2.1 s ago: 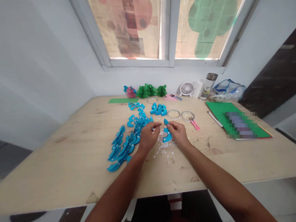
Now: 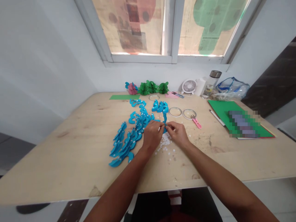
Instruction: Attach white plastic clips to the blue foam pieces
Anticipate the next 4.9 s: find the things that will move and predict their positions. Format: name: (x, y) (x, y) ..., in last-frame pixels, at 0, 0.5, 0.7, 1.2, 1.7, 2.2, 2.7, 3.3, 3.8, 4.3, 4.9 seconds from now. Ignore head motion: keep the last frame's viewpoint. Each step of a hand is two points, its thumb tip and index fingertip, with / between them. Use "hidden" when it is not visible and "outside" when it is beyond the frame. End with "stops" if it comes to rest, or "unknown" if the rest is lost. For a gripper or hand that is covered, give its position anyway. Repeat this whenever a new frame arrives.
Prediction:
right hand: (166, 128)/(164, 128) (167, 127)/(164, 129) (167, 128)/(164, 129) (166, 127)/(164, 128) (166, 127)/(165, 128) (169, 123)/(168, 124) (167, 124)/(167, 127) stops

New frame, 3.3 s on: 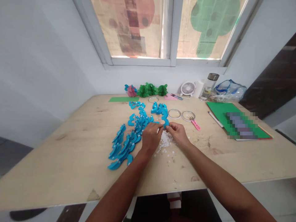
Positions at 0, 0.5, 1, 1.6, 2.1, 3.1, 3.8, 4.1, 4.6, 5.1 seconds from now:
left hand: (162, 127)/(164, 127) (161, 128)/(163, 128) (162, 128)/(164, 128) (159, 128)/(162, 128) (159, 127)/(160, 130) (165, 128)/(164, 124) (157, 129)/(160, 129) (147, 121)/(149, 123) unknown

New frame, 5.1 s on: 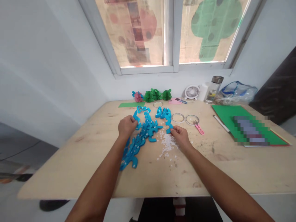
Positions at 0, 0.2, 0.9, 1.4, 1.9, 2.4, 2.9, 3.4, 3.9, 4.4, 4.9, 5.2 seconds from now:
blue S-shaped foam piece: (169, 124) (168, 124) (173, 119) (172, 122) (168, 125) (170, 123) (166, 127) stops
blue S-shaped foam piece: (137, 120) (148, 115) (168, 125) (166, 128) (165, 128) stops
left hand: (138, 121)/(136, 124) (147, 122)/(146, 121) (168, 129)/(169, 125) (168, 128)/(165, 128) (165, 127)/(162, 131) (160, 126)/(160, 126) (163, 127)/(162, 130) (162, 126)/(161, 127) stops
right hand: (170, 129)/(169, 132) (170, 129)/(168, 130) (175, 125)/(174, 124) (174, 126)/(173, 125) (170, 129)/(168, 130) (172, 127)/(171, 128) (168, 130)/(168, 133) (167, 132)/(167, 134) (167, 131)/(166, 133) stops

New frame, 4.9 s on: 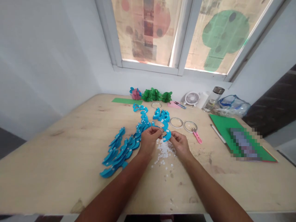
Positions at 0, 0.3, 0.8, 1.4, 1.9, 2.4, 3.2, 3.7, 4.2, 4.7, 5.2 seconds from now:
blue S-shaped foam piece: (166, 131) (166, 130) (166, 131) (168, 131) (168, 131) (168, 132) (173, 137) (171, 142) (170, 142) (169, 143) (167, 143)
blue S-shaped foam piece: (166, 131) (166, 131) (166, 132) (168, 131) (168, 132) (168, 132) (173, 137) (171, 142) (170, 142) (169, 143) (167, 143)
left hand: (163, 129)/(162, 132) (164, 130)/(162, 131) (164, 129)/(162, 131) (166, 130)/(162, 130) (166, 130)/(163, 126) (166, 131)/(164, 128) (172, 138)/(171, 134) (170, 135)/(169, 127) (167, 134)/(167, 130) (166, 132)/(167, 130) (167, 134)/(165, 136)
right hand: (168, 136)/(165, 138) (168, 136)/(165, 138) (169, 136)/(167, 137) (170, 134)/(168, 137) (170, 135)/(169, 138) (171, 134)/(169, 138) (173, 133)/(171, 134) (171, 135)/(170, 137) (169, 137)/(168, 138) stops

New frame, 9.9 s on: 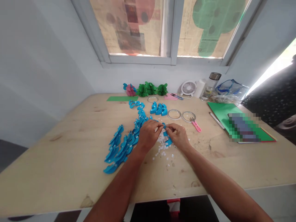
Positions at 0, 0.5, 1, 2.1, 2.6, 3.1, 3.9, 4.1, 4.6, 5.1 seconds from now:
left hand: (162, 126)/(163, 128) (163, 127)/(163, 128) (162, 127)/(162, 130) (162, 128)/(162, 131) (157, 127)/(158, 128) (162, 134)/(162, 139) (163, 124)/(161, 129) (163, 123)/(160, 130) (159, 122)/(162, 125) (165, 129)/(166, 123)

